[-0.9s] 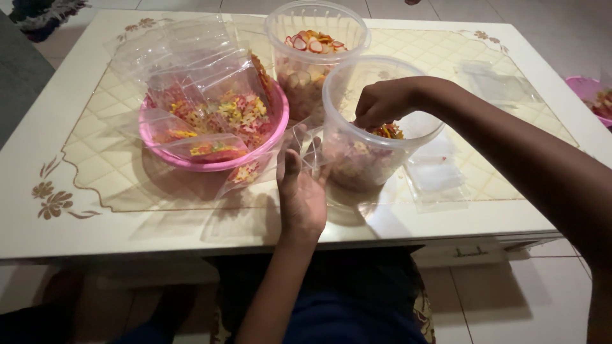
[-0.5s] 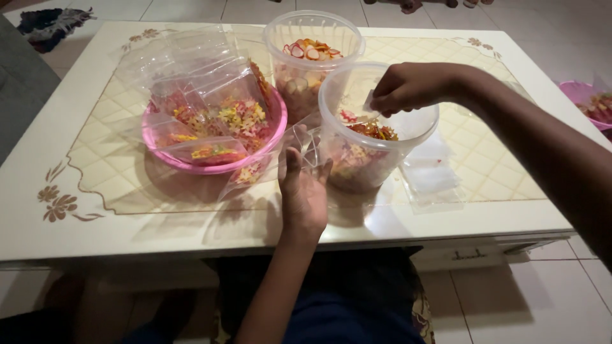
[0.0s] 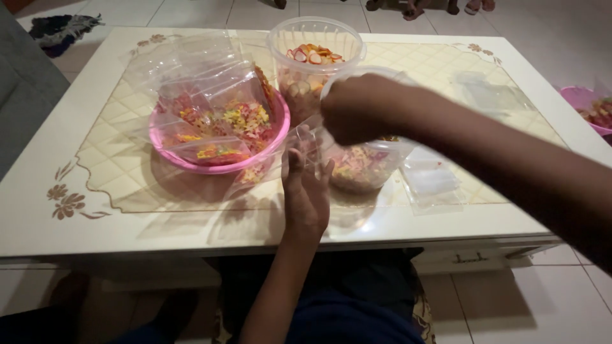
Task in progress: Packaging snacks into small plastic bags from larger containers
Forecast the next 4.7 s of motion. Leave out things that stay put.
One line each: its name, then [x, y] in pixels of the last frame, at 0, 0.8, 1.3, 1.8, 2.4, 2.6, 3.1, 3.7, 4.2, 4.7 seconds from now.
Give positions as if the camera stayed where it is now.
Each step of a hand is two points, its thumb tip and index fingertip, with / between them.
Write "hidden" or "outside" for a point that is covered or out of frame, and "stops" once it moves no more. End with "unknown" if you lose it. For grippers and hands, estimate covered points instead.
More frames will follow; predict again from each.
small scooping spoon: hidden hidden hidden [355, 121] [356, 118] [325, 124] [369, 104] hidden hidden [354, 122]
left hand: [293, 152]/[295, 129] [280, 149]/[285, 135] [281, 150]/[286, 135] [284, 143]/[290, 128] [287, 136]/[290, 124] [291, 141]/[290, 129] [288, 146]/[288, 127] [280, 143]/[285, 132] [282, 143]/[284, 128] [295, 146]/[292, 126]
right hand: [349, 123]/[359, 130] [364, 126]/[371, 125] [351, 135]/[360, 135] [363, 116]/[372, 123] [368, 110]/[377, 119] [344, 116]/[354, 119] [378, 79]/[383, 87] [341, 138]/[347, 134] [353, 125]/[357, 128] [365, 115]/[377, 129]

